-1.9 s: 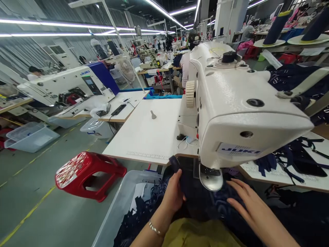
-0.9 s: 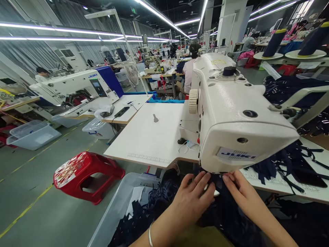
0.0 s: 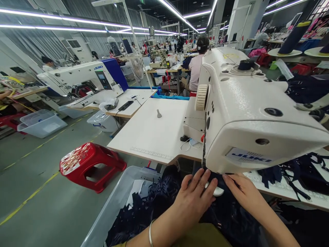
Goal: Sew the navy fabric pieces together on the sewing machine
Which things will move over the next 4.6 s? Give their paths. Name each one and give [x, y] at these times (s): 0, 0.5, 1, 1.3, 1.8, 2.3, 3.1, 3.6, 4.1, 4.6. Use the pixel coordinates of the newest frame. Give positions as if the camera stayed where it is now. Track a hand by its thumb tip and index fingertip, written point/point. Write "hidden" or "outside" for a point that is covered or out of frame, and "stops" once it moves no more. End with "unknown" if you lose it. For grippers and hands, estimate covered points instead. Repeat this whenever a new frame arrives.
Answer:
navy patterned garment: [224, 213] [224, 212] [224, 212] [224, 211] [224, 211] [224, 211] [222, 211] [220, 210] [222, 211] [216, 207]
left hand: [213, 196]/[216, 181] [211, 195]/[216, 181] [212, 195]/[215, 181] [211, 195]/[216, 181] [212, 195]/[216, 181] [210, 195]/[215, 181] [210, 196]/[216, 181] [212, 195]/[213, 180] [212, 195]/[216, 181] [195, 188]/[199, 189]
right hand: [223, 176]/[217, 179] [224, 176]/[220, 180] [223, 176]/[219, 181] [223, 176]/[218, 181] [222, 175]/[216, 173] [222, 175]/[217, 176] [221, 176]/[216, 177] [221, 177]/[214, 177] [225, 178]/[222, 176] [238, 204]/[236, 204]

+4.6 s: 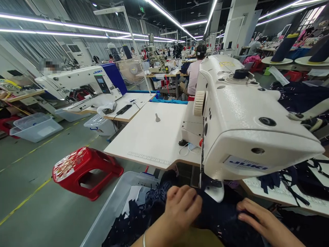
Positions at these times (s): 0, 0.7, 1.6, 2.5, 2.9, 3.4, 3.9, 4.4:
navy patterned garment: [216, 215] [217, 214] [223, 218] [222, 216] [223, 212] [230, 214] [228, 220] [230, 222]
left hand: [194, 195]/[198, 196] [201, 209]/[212, 203] [209, 206]/[219, 196] [203, 198]/[214, 189] [204, 199]/[213, 186] [207, 201]/[218, 188] [208, 210]/[210, 201] [215, 206]/[222, 197]
right hand: [238, 212]/[236, 211] [218, 185]/[217, 185] [223, 180]/[222, 181] [222, 179]/[220, 180] [230, 172]/[226, 172] [244, 162]/[246, 168] [289, 182]/[277, 187] [226, 176]/[231, 181]

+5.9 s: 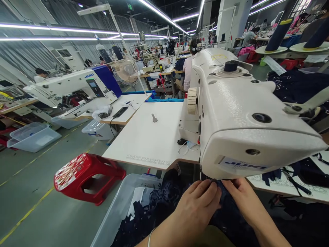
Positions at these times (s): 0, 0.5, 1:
navy patterned garment: [227, 214] [235, 214] [238, 214]
left hand: [222, 206]/[222, 191] [227, 201]/[221, 184] [227, 198]/[221, 184]
right hand: [222, 174]/[220, 170] [221, 169]/[213, 169] [219, 167]/[214, 167]

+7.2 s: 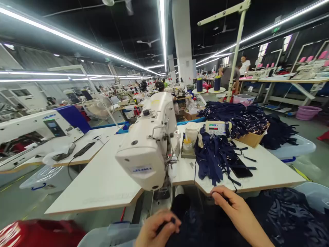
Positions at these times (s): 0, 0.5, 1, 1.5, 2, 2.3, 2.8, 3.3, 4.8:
navy patterned garment: hidden outside outside outside outside [167, 244] [169, 245] outside [173, 228]
navy strap with metal slider: hidden [180, 223] [172, 225] [171, 222] [165, 218] [169, 218] [175, 210] [179, 220] [169, 201]
right hand: [215, 195]/[212, 195] [182, 228]/[183, 225] [173, 224]/[172, 228] [171, 215]/[174, 224] [173, 216]/[171, 212] [174, 230]/[171, 228] [173, 220]/[173, 216] [172, 226]/[172, 233] [171, 191]/[173, 190]

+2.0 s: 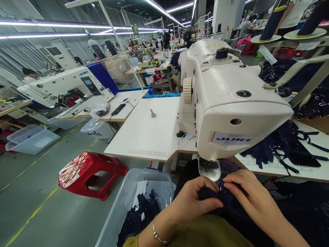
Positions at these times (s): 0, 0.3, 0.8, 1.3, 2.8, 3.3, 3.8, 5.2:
navy patterned garment: [229, 213] [223, 206] [227, 208] [226, 215] [224, 193] [223, 195] [225, 203] [223, 201]
navy strap with metal slider: [221, 185] [222, 186] [231, 180] [242, 192] [215, 169] [217, 167] [227, 174] [219, 167]
left hand: [224, 206]/[214, 197] [222, 197]/[214, 192] [220, 192]/[217, 191] [221, 199]/[221, 200] [208, 186]/[217, 178] [210, 186]/[218, 179] [219, 183]/[218, 180] [210, 188]/[219, 182]
right hand: [229, 186]/[225, 181] [228, 197]/[217, 191] [229, 189]/[225, 184] [228, 194]/[229, 200] [218, 160]/[217, 159] [219, 167]/[222, 171] [224, 182]/[223, 188] [216, 168]/[222, 175]

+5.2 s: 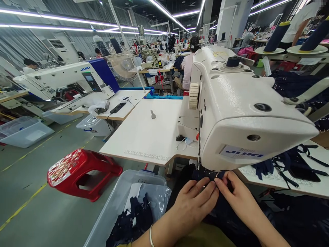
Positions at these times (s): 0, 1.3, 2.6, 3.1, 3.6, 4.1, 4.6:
navy patterned garment: [224, 214] [228, 205] [217, 192] [213, 199] [205, 201] [213, 204] [207, 199]
left hand: [210, 199]/[219, 193] [214, 191]/[216, 175] [213, 187]/[214, 174] [199, 192]/[203, 191] [179, 198]/[188, 187] [203, 200]/[201, 205] [208, 209]/[206, 205]
right hand: [217, 178]/[223, 185] [216, 159]/[213, 162] [217, 168]/[209, 169] [205, 190]/[201, 183] [225, 203]/[217, 205] [215, 186]/[214, 196] [216, 190]/[210, 189]

